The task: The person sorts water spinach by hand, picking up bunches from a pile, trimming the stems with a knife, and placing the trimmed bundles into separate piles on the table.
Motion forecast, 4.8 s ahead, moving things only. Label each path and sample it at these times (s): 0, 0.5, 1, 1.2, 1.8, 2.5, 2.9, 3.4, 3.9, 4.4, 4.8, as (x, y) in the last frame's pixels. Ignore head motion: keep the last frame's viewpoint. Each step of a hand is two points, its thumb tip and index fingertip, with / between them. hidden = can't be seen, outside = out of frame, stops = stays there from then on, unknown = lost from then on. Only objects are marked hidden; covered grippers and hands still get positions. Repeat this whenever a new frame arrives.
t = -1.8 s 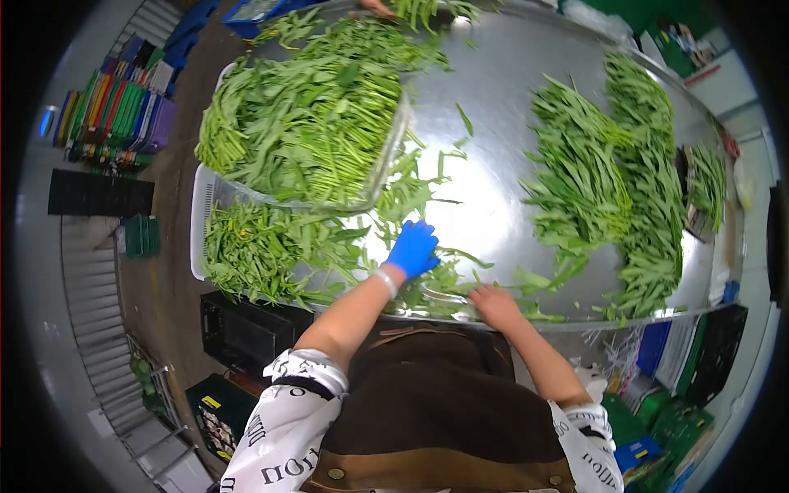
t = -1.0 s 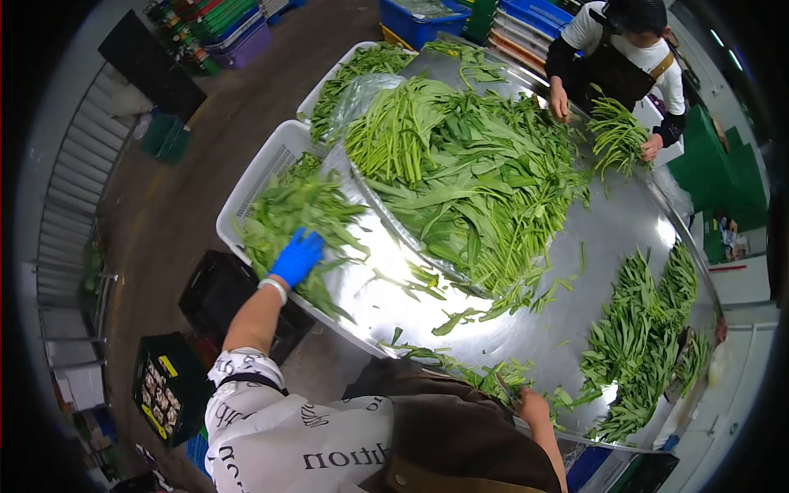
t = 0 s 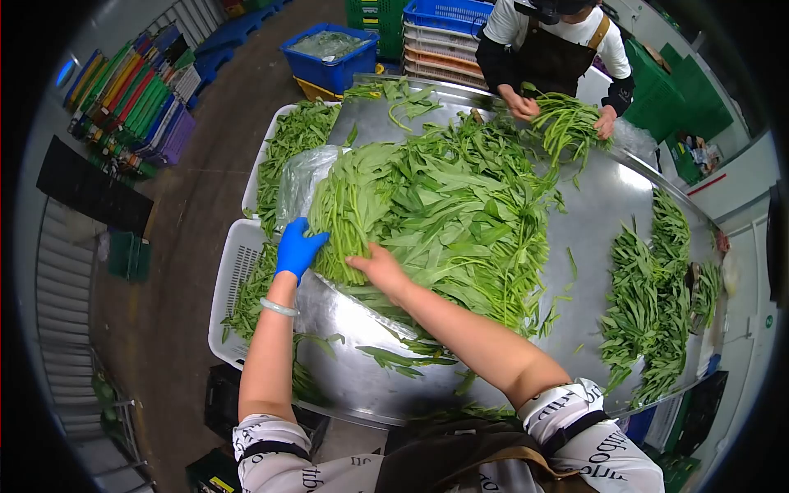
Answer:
bunch of water spinach: (349, 210) (342, 189) (326, 188) (326, 185) (326, 170) (226, 78) (360, 251) (426, 315) (461, 335) (484, 414) (481, 423)
left hand: (325, 237)/(309, 222) (308, 206)/(311, 205) (308, 204)/(313, 202) (313, 208)/(317, 202) (313, 201)/(316, 182) (209, 155)/(217, 130) (351, 332)/(345, 305) (455, 380)/(437, 364) (482, 408)/(475, 384) (495, 426)/(516, 397) (515, 422)/(519, 403)
right hand: (347, 259)/(350, 249) (314, 240)/(325, 225) (363, 266)/(363, 248) (349, 257)/(344, 241) (355, 258)/(347, 246) (336, 267)/(324, 231) (372, 313)/(358, 310) (449, 392)/(440, 365) (487, 391)/(486, 368) (540, 429)/(537, 400) (550, 418)/(557, 408)

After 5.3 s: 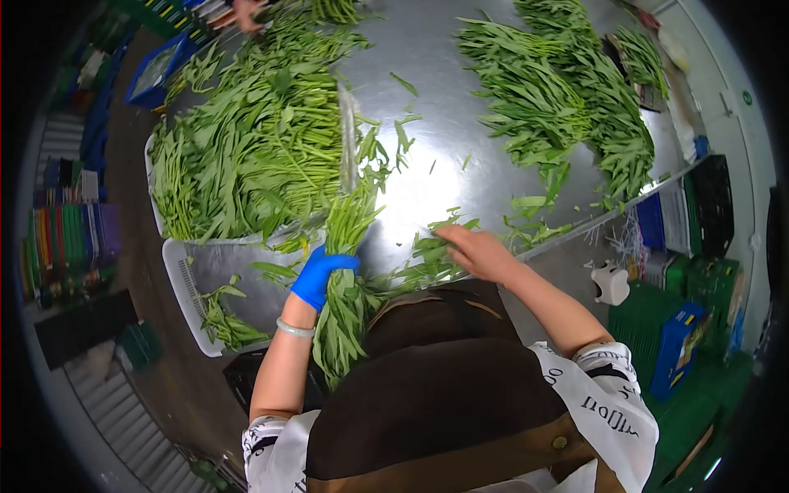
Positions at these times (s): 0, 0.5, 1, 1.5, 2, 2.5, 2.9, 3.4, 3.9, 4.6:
knife with wooden handle: (438, 244) (368, 257) (395, 246) (477, 260) (477, 260) hidden hidden hidden hidden hidden
bunch of water spinach: (344, 286) (337, 294) (329, 321) (385, 247) (395, 275) (397, 267) (417, 240) (419, 245) (414, 253) (430, 241)
left hand: (352, 262)/(358, 246) (345, 269)/(353, 255) (347, 279)/(351, 260) (330, 231)/(317, 209) (346, 225)/(338, 213) (349, 258)/(342, 224) (375, 255)/(373, 233) (375, 243)/(374, 227) (338, 230)/(339, 217) (301, 244)/(303, 230)
right hand: (450, 252)/(442, 235) (402, 260)/(390, 249) (417, 258)/(415, 248) (403, 162)/(390, 136) (415, 304)/(396, 267) (431, 304)/(418, 249) (468, 258)/(441, 213) (485, 262)/(435, 223) (485, 275)/(437, 234) (496, 268)/(459, 220)

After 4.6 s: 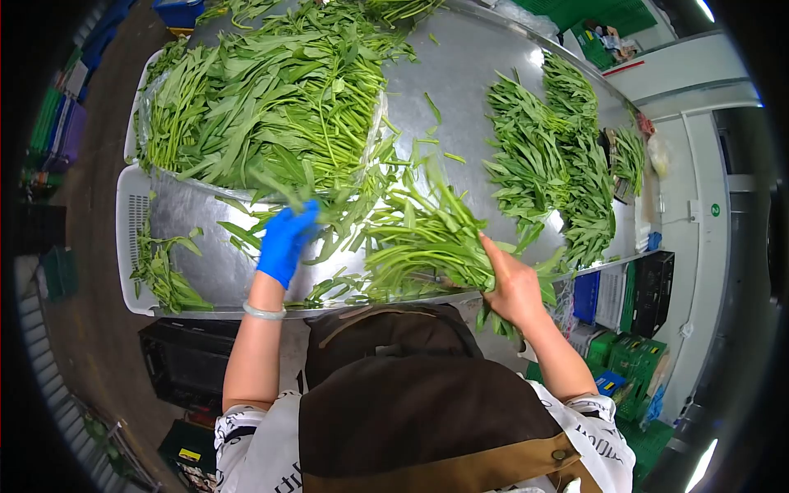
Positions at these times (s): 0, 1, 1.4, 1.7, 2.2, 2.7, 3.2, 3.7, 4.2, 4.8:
bunch of water spinach: (446, 250) (441, 275) (435, 274) (427, 274) (429, 262) (434, 265) (426, 259) (437, 266) (450, 265) (455, 270)
left hand: (311, 215)/(313, 203) (305, 205)/(316, 197) (301, 208)/(320, 211) (373, 259)/(383, 230) (379, 255)/(382, 225) (384, 242)/(387, 210) (298, 175)/(310, 172) (341, 236)/(351, 230) (386, 261)/(379, 250) (385, 263)/(372, 232)
right hand: (493, 288)/(484, 238) (484, 285)/(449, 265) (480, 283)/(442, 269) (477, 283)/(439, 269) (463, 301)/(455, 249) (447, 302)/(447, 255) (444, 299)/(444, 251) (456, 306)/(448, 265) (468, 310)/(453, 280) (476, 312)/(452, 286)

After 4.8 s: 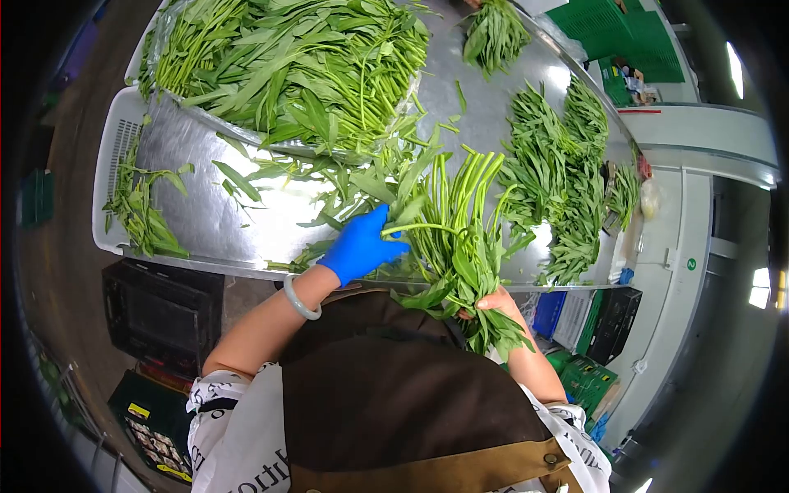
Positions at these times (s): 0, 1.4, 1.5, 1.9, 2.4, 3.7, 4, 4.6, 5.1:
bunch of water spinach: (466, 261) (455, 274) (453, 272) (449, 272) (458, 255) (434, 243) (432, 247) (429, 257) (435, 254)
left hand: (397, 240)/(388, 205) (424, 215)/(427, 197) (428, 226)/(427, 221) (343, 155)/(343, 149) (337, 169)/(318, 138) (406, 200)/(401, 195) (338, 166)/(341, 170) (390, 219)/(413, 215) (401, 195)/(403, 187)
right hand: (480, 306)/(457, 276) (478, 321)/(450, 272) (477, 318)/(451, 269) (481, 324)/(456, 277) (484, 306)/(457, 263) (437, 288)/(425, 244) (448, 293)/(436, 250) (439, 306)/(422, 258) (442, 304)/(424, 259)

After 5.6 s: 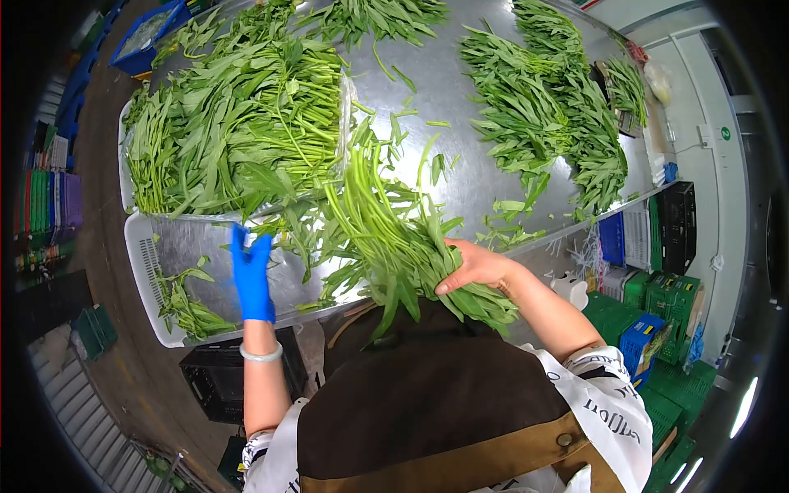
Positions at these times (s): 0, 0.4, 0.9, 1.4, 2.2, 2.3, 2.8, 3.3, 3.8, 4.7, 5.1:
bunch of water spinach: (404, 246) (379, 240) (349, 224) (392, 211) (407, 177) (405, 193) (398, 197) (411, 190) (399, 198) (491, 200) (514, 173)
left hand: (260, 239)/(243, 225) (361, 227)/(363, 193) (389, 230)/(401, 221) (429, 243)/(429, 240) (419, 229)/(425, 227) (414, 235)/(419, 233) (402, 240)/(409, 235) (403, 236)/(416, 227) (421, 238)/(423, 225) (427, 180)/(458, 178) (489, 150)/(509, 150)
right hand: (438, 298)/(414, 252) (399, 291)/(401, 237) (487, 205)/(498, 155) (431, 273)/(419, 264) (414, 246)/(412, 229) (418, 244)/(411, 240) (421, 238)/(421, 240) (428, 227)/(423, 235) (416, 267)/(436, 251) (522, 259)/(501, 249) (549, 222)/(531, 215)

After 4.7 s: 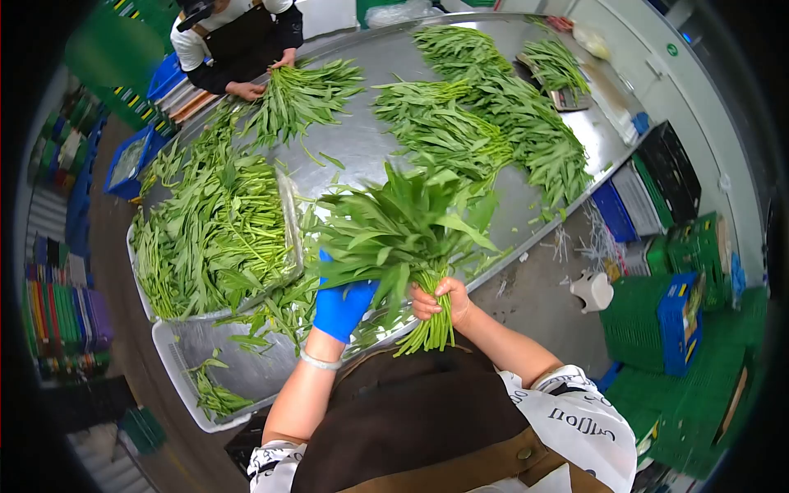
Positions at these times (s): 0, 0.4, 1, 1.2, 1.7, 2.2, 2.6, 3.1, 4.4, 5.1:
knife with wooden handle: (420, 295) (420, 295) (420, 295) (420, 295) (420, 295) (409, 298) (417, 299) (398, 308) hidden hidden
bunch of water spinach: (411, 244) (435, 209) (480, 186) (475, 184) (483, 179) stops
bunch of water spinach: hidden hidden hidden hidden hidden hidden (158, 275) (158, 275) (149, 266) (138, 258)
heap of leaf and stem trimmings: (286, 308) (286, 308) (286, 308) (286, 308) (286, 308) (319, 307) (310, 305) (236, 379) (189, 365) (189, 365)
left hand: (326, 252)/(354, 240) (366, 207)/(394, 197) (376, 262)/(386, 258) (386, 273)/(393, 271) (370, 288)/(376, 286) (351, 300)/(346, 296) (350, 291)/(347, 273) (198, 342)/(197, 342) (130, 284)/(135, 280) (123, 271)/(126, 266)
right hand: (443, 290)/(416, 287) (472, 243)/(449, 244) (523, 167)/(503, 153) (513, 174)/(499, 157) (480, 253)/(474, 242) (420, 285)/(417, 276) (439, 293)/(434, 286) (382, 329)/(373, 313) (155, 291)/(154, 287) (157, 299)/(147, 299)

